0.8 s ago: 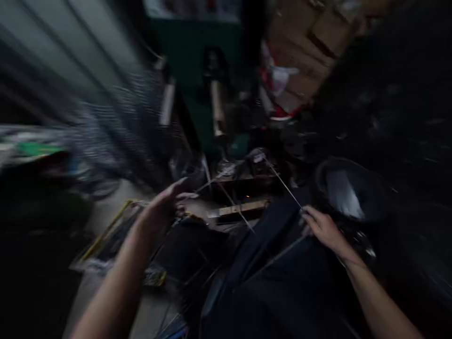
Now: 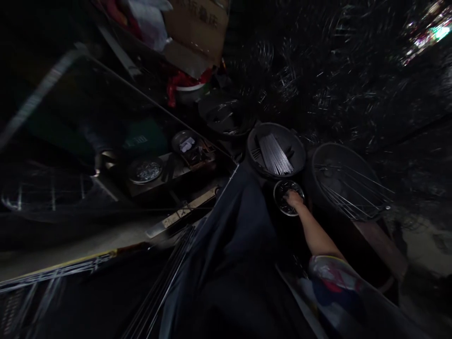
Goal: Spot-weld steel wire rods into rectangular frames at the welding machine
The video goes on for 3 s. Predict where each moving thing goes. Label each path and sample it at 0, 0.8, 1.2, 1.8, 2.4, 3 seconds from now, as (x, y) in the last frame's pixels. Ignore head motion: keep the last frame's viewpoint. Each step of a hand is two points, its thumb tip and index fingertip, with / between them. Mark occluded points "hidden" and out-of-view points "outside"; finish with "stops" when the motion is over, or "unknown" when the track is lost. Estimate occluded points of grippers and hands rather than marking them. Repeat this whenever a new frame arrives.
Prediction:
rectangular wire frame with crossbar: hidden (124, 196) (100, 205) (81, 193) (73, 189) (74, 191)
right hand: (285, 197)/(286, 195) (197, 182)/(202, 177) (103, 197)/(123, 199) (82, 194)/(104, 195) (71, 190)/(98, 190) (77, 187)/(102, 192)

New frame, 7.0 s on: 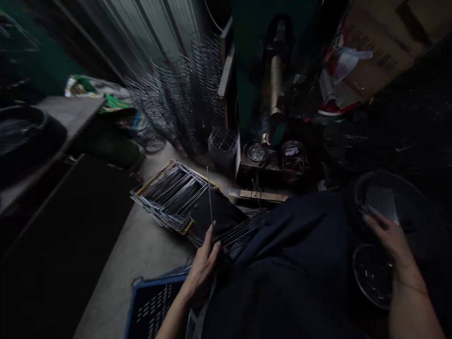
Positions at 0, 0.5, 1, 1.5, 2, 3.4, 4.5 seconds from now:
rectangular wire frame: (230, 207) (239, 208) (259, 200) (270, 202) (270, 203) (273, 199) (265, 203)
straight steel rod: hidden (350, 179) (328, 182) (302, 197) (301, 197) (272, 198) (278, 198)
left hand: (220, 240)/(213, 223) (214, 234)/(203, 219) (224, 239)/(213, 222) (234, 237)/(224, 217) (232, 236)/(222, 217) (235, 233)/(225, 215) (229, 236)/(218, 217)

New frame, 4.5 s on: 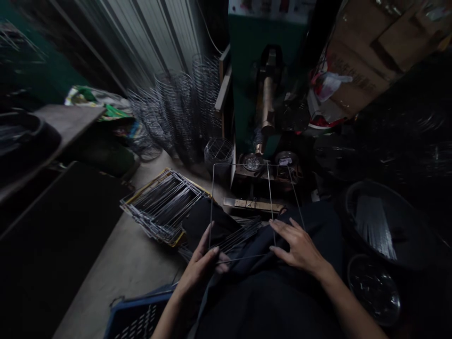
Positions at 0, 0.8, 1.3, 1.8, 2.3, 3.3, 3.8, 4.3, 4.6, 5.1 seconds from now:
rectangular wire frame: (258, 211) (263, 213) (264, 213) (269, 213) (269, 212) (273, 213) (275, 210) (273, 204) stops
left hand: (221, 245)/(211, 226) (223, 246)/(215, 227) (224, 245)/(216, 226) (229, 246)/(220, 227) (229, 245)/(221, 226) (231, 246)/(222, 226) (230, 247)/(220, 224) (229, 244)/(219, 222) (228, 242)/(219, 220) (228, 240)/(219, 219)
right hand: (274, 246)/(268, 223) (279, 244)/(275, 219) (280, 246)/(274, 221) (281, 245)/(276, 220) (287, 247)/(279, 224) (280, 257)/(274, 229) (282, 258)/(274, 232) (282, 253)/(274, 229) (282, 251)/(273, 227) (281, 248)/(272, 224)

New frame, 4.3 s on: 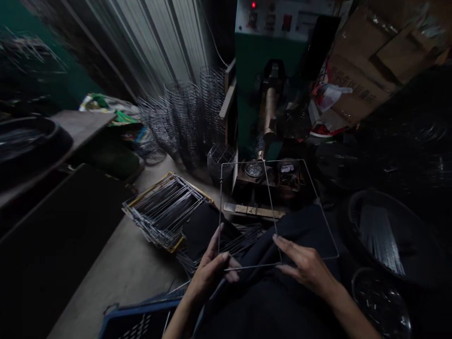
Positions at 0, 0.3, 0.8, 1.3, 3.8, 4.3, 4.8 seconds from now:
rectangular wire frame: (274, 212) (273, 211) (274, 208) (265, 168) hidden (275, 186) (277, 185)
straight steel rod: (272, 208) (272, 207) (272, 208) (266, 168) hidden hidden hidden
right hand: (283, 263)/(274, 237) (282, 261)/(274, 235) (281, 258)/(273, 232) (270, 205)/(270, 181) (366, 244)/(369, 245) (372, 240)/(376, 244) (359, 282)/(360, 285)

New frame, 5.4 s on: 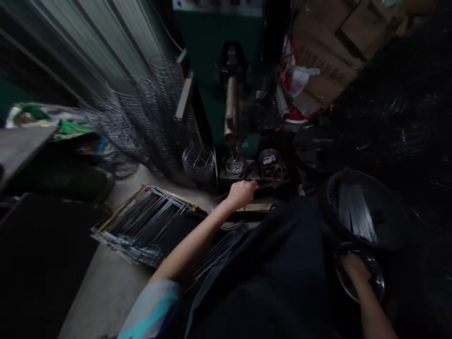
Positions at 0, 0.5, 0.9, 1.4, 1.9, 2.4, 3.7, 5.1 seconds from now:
rectangular wire frame: (260, 181) (249, 187) (253, 180) (233, 175) (230, 168) (227, 166) (234, 157) (103, 203)
left hand: (256, 187)/(254, 190) (233, 190)/(232, 194) (230, 193)/(231, 198) (212, 195)/(216, 199) (208, 192)/(212, 196) (207, 188)/(210, 192) (213, 177)/(215, 184) (79, 226)/(89, 224)

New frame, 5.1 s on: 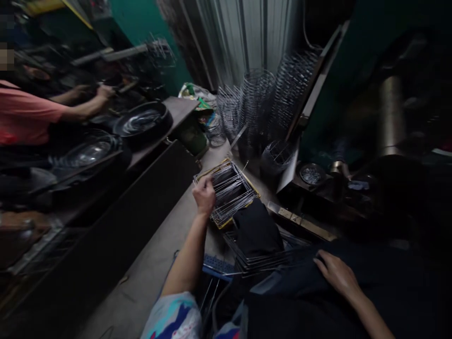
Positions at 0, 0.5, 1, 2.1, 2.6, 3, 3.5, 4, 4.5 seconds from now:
rectangular wire frame: hidden hidden (259, 264) (330, 233) (371, 242) (432, 285) (315, 258) (305, 232) (321, 234)
right hand: (316, 258)/(314, 257) (315, 258)/(314, 255) (317, 258)/(318, 260) outside outside unknown

